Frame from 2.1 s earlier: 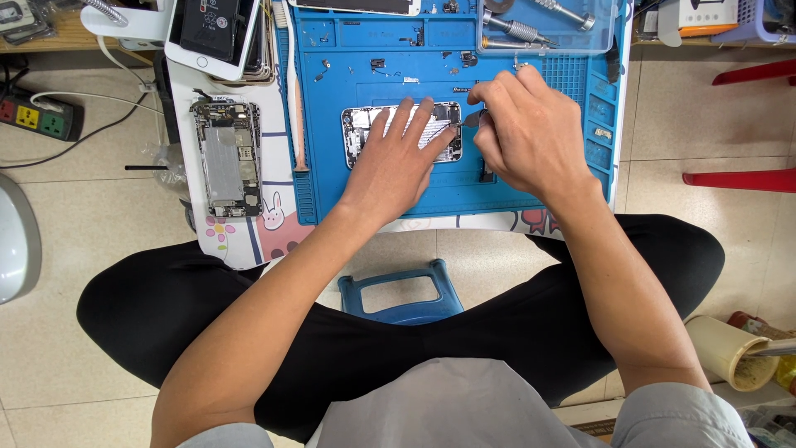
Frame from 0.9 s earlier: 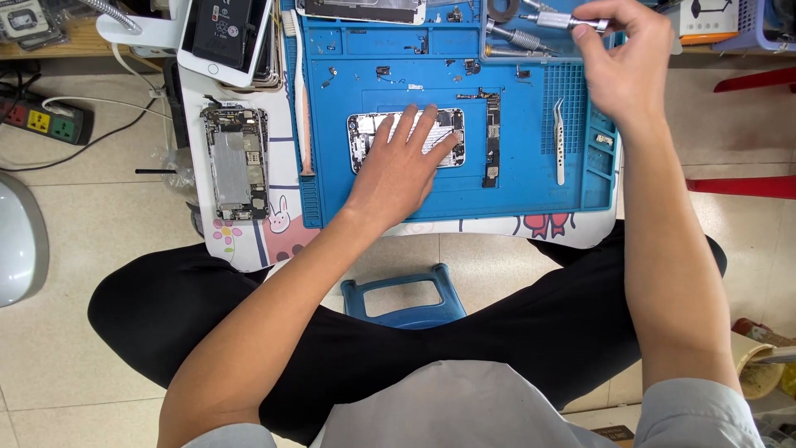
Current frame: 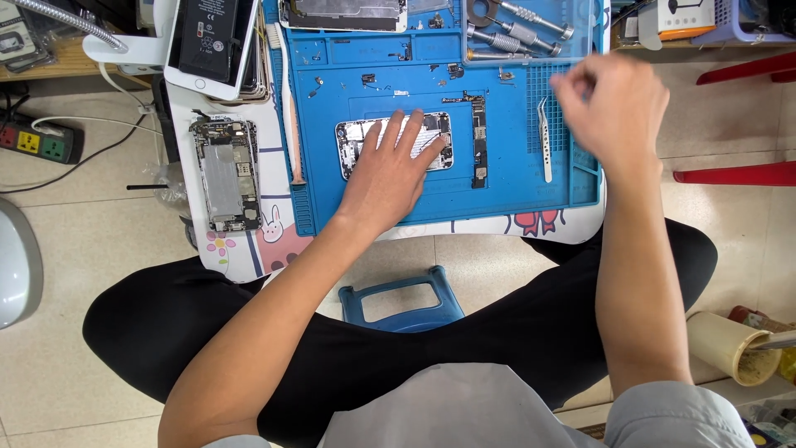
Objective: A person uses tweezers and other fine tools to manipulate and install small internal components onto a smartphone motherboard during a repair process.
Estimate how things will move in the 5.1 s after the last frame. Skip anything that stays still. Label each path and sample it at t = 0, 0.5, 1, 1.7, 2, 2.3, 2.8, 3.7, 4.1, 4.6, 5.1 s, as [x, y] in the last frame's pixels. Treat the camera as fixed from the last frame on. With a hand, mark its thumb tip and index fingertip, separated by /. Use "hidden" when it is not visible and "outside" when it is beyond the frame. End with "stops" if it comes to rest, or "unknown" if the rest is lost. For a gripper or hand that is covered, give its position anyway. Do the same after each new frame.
curved metal tweezers: [546, 142] [544, 115] [494, 122] [481, 128] [479, 130] [472, 129] [458, 133] [459, 130] [460, 130] stops
right hand: [556, 74]/[568, 92] [548, 127]/[552, 120] [479, 122]/[473, 119] [473, 132]/[468, 129] [467, 134]/[465, 135] [465, 132]/[464, 133] [460, 134]/[458, 134] [460, 131]/[457, 132] stops

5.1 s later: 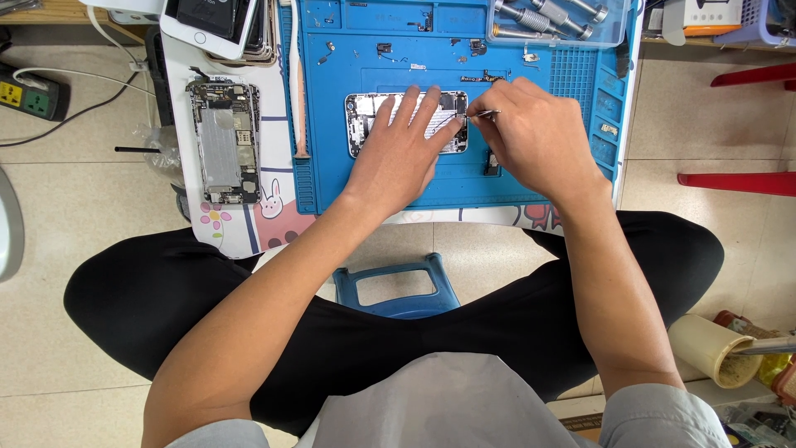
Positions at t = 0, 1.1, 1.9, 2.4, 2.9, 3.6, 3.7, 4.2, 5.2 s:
curved metal tweezers: [485, 115] [487, 116] [482, 113] [478, 107] [480, 107] [490, 104] [489, 105] [491, 108] [531, 101]
left hand: [436, 161]/[460, 116] [434, 160]/[459, 117] [435, 161]/[459, 118] [435, 160]/[460, 116] [434, 159]/[459, 118] [435, 160]/[459, 117] [435, 160]/[459, 118] [436, 159]/[460, 117] [450, 123]/[450, 100]
right hand: [479, 114]/[479, 110] [477, 114]/[482, 117] [478, 113]/[483, 112] [474, 109]/[479, 109] [473, 109]/[480, 110] [479, 110]/[478, 109] [478, 110]/[479, 109] [479, 112]/[479, 111] [502, 103]/[494, 114]

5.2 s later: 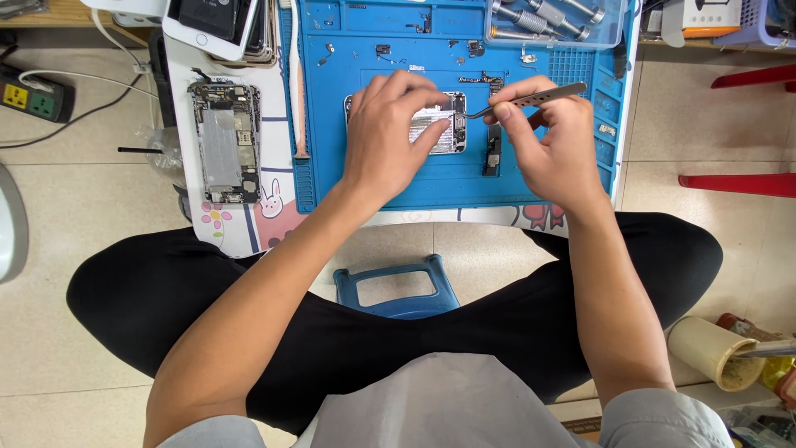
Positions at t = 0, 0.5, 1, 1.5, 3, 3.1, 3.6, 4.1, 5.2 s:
curved metal tweezers: [527, 101] [550, 96] [625, 108] [589, 140] [579, 144] [590, 143] [505, 186] [493, 187] [616, 140]
left hand: [448, 123]/[447, 101] [453, 117]/[457, 114] [467, 118]/[472, 116] [469, 121]/[475, 119] [465, 127]/[471, 111] [454, 127]/[460, 98] [437, 137]/[429, 124] [418, 158]/[432, 138] [416, 143]/[435, 136]
right hand: [498, 103]/[491, 114] [504, 104]/[492, 103] [517, 126]/[528, 117] [506, 136]/[502, 150] [502, 136]/[499, 148] [507, 133]/[506, 145] [472, 186]/[469, 180] [464, 187]/[460, 181] [581, 125]/[583, 116]

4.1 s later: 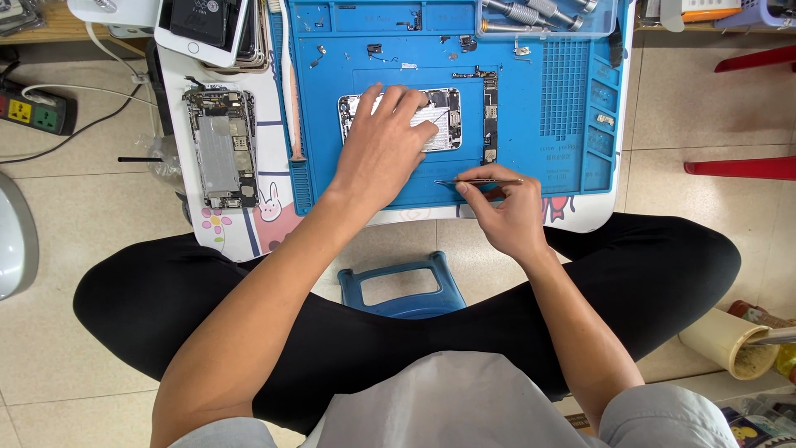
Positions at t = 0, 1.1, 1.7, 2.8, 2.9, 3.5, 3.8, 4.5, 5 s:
silver precision screwdriver with grey grip: [547, 9] [547, 9] [547, 9] outside outside [568, 63] [510, 103] [495, 101] [492, 102]
curved metal tweezers: [483, 182] [597, 131] [583, 118] [571, 87] stops
left hand: [415, 155]/[427, 135] [411, 141]/[431, 133] [431, 152]/[444, 123] [424, 147]/[452, 121] [424, 148]/[454, 118] [431, 151]/[452, 119] [431, 153]/[442, 127] stops
right hand: [461, 183]/[457, 177] [576, 116]/[578, 106] [571, 130]/[581, 102] [542, 3]/outside [543, 4]/outside [542, 66]/[544, 62] [491, 105]/[494, 103] [475, 110]/[477, 103] [472, 111]/[474, 106]

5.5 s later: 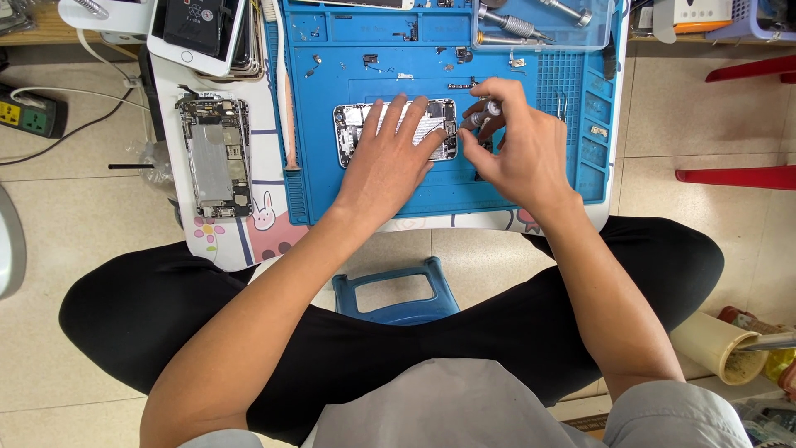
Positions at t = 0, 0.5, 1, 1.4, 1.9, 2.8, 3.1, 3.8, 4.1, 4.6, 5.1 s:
right hand: [465, 131]/[477, 93] [477, 107]/[473, 97] [463, 118]/[473, 114] [467, 114]/[478, 109] [474, 109]/[477, 106] [477, 117]/[470, 105] [476, 116]/[470, 105] [478, 111]/[472, 103] [475, 112]/[473, 103] [479, 111]/[474, 102] [485, 108]/[480, 100]

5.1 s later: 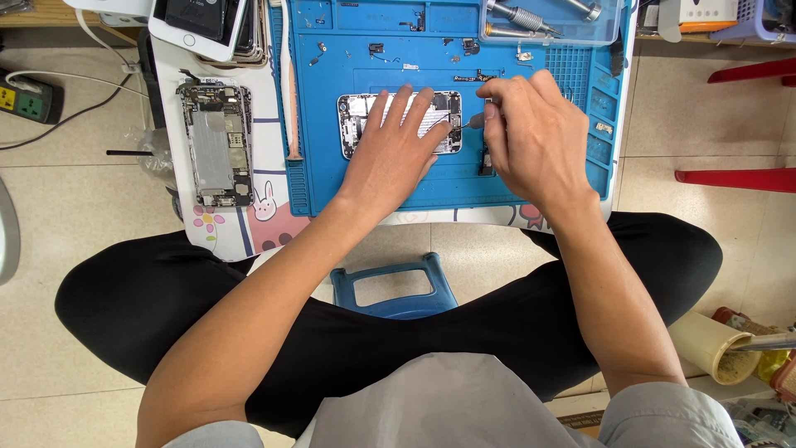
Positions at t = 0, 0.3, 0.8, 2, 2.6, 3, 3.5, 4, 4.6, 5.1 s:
silver precision screwdriver with grey grip: [480, 119] [502, 116] [510, 112] [575, 4] [566, 11] stops
curved metal tweezers: [571, 99] [571, 99] [571, 99] [571, 99] [571, 99] [583, 105] [572, 152] [582, 123] [563, 126] [561, 125]
left hand: [433, 155]/[447, 122] [444, 147]/[441, 119] [459, 138]/[457, 129] [460, 138]/[463, 132] [468, 136]/[466, 137] [465, 139]/[469, 139] [468, 141]/[472, 143] stops
right hand: [491, 101]/[487, 93] [520, 96]/[509, 87] [529, 92]/[514, 84] [580, 22]/[574, 1] [578, 75]/[587, 79] [578, 103]/[587, 99] [535, 113]/[565, 101] [519, 120]/[521, 125] [503, 125]/[505, 130] [502, 125]/[502, 130]

